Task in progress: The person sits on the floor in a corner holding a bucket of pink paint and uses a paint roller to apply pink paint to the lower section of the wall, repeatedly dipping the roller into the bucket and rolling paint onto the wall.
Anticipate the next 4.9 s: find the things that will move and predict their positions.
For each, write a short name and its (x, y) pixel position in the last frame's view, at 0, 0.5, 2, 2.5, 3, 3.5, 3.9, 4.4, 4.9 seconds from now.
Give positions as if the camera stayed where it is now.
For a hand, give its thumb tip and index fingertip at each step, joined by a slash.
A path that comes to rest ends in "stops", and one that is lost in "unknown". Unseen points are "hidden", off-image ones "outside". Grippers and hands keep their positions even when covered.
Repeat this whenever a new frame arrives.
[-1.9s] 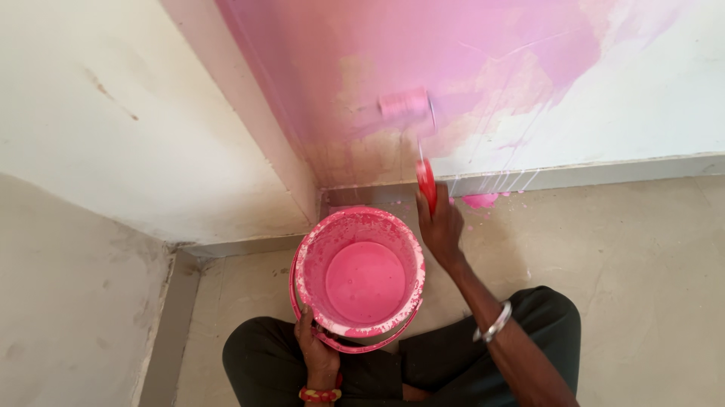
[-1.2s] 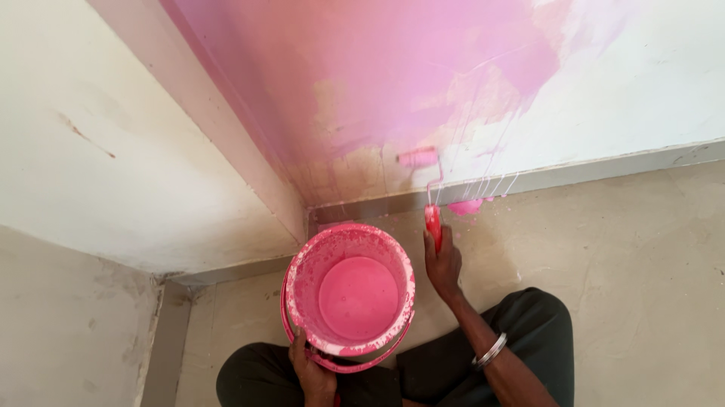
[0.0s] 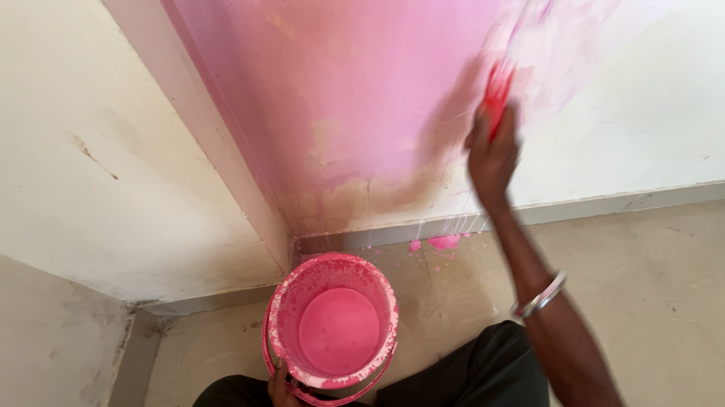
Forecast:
small paint roller with red handle: (502, 66) (464, 179) outside (425, 179) outside (419, 182) outside (422, 173) outside
left hand: (278, 351)/(288, 347) (282, 354)/(292, 348) (292, 347)/(296, 342) (293, 353)/(300, 352) (296, 353)/(303, 352) (294, 353)/(303, 362) (296, 356)/(306, 360) (297, 352)/(307, 357) (296, 351)/(304, 354)
right hand: (482, 109)/(481, 113) (455, 209)/(464, 206) outside (415, 210)/(427, 210) outside (410, 211)/(421, 208) outside (415, 208)/(436, 193) outside

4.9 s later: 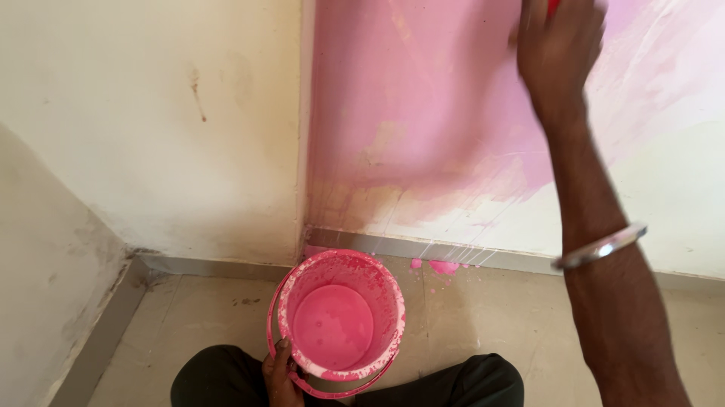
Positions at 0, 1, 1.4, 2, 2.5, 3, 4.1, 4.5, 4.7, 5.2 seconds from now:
small paint roller with red handle: (553, 6) (504, 12) (432, 139) outside (406, 112) outside outside (428, 33) (428, 52) (429, 87)
left hand: (285, 337)/(292, 342) (285, 339)/(293, 347) (289, 337)/(296, 346) (295, 327)/(299, 332) stops
right hand: outside/(537, 6) (478, 21)/outside (418, 178)/(447, 164) outside (392, 147)/(418, 135) outside outside (404, 79)/(413, 90) outside (410, 118)/(417, 128)

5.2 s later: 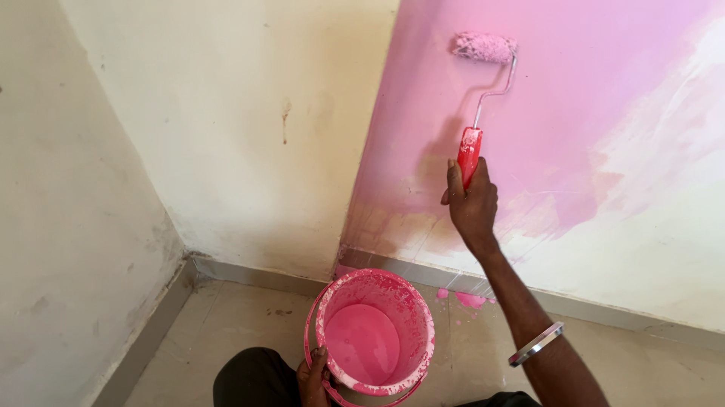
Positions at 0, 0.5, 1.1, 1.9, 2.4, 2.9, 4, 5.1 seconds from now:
pink paint bucket: (373, 333) (369, 335) (368, 332) (362, 334) (359, 334) (357, 334) stops
small paint roller with red handle: (472, 128) (502, 93) (544, 44) (496, 184) (592, 78) (497, 203) (573, 161) (579, 157)
left hand: (325, 340)/(328, 346) (321, 337)/(326, 338) (319, 332)/(325, 331) (311, 339)/(318, 338) (311, 334)/(321, 333) (309, 334)/(317, 333) (299, 357)/(305, 365) (300, 359)/(304, 367)

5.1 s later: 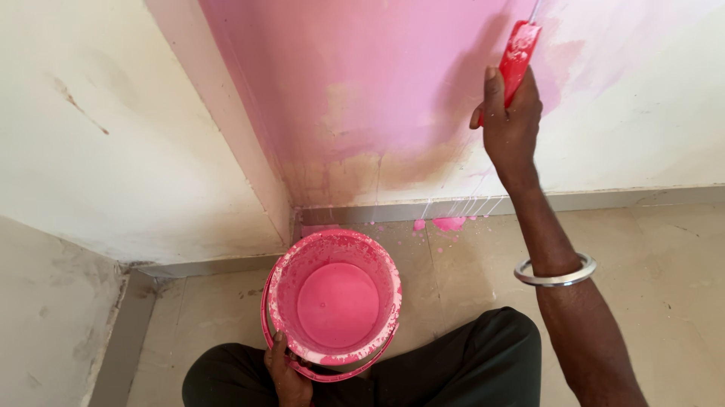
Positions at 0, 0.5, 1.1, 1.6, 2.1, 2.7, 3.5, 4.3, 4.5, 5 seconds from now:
small paint roller with red handle: (524, 32) (424, 221) (462, 125) (433, 212) (445, 207) (466, 154) (368, 288) (400, 284) (401, 285) (407, 263)
right hand: (490, 82)/(484, 87) (414, 241)/(424, 241) (443, 161)/(447, 161) (428, 235)/(429, 235) (441, 233)/(448, 213) (458, 194)/(472, 167) (387, 291)/(373, 277) (428, 303)/(423, 277) (432, 309)/(428, 282) (433, 289)/(429, 269)

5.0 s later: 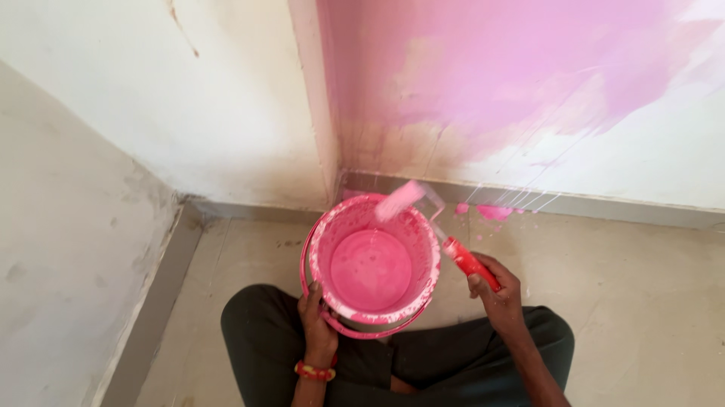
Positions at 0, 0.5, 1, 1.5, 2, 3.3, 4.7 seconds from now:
small paint roller with red handle: (447, 242) (578, 33) (524, 103) (594, 8) (474, 180) (556, 92) (489, 197)
right hand: (471, 272)/(470, 253) (568, 96)/(560, 75) (513, 150)/(499, 156) (568, 83)/(547, 83) (470, 206)/(461, 206) (541, 143)/(529, 141) (482, 217)/(477, 213)

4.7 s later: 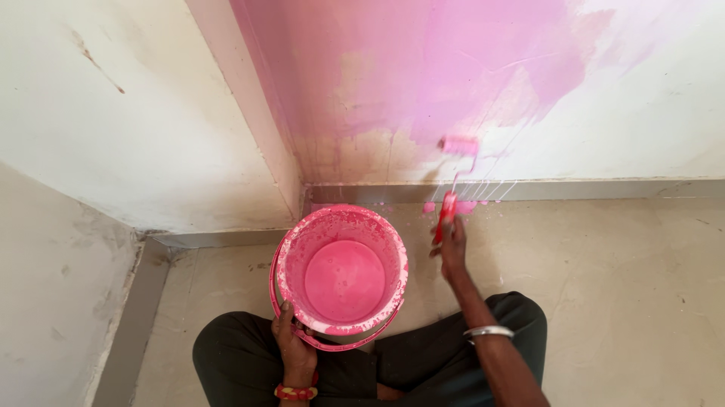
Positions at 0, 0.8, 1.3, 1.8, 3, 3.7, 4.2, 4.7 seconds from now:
small paint roller with red handle: (451, 193) (461, 145) (440, 150) (417, 187) (415, 184) (414, 198) (440, 110) (427, 210)
right hand: (446, 213)/(442, 210) (455, 173)/(446, 171) (436, 179)/(431, 176) (414, 207)/(411, 206) (417, 208)/(416, 204) (414, 217)/(412, 214) (437, 153)/(433, 147) (424, 228)/(419, 227)

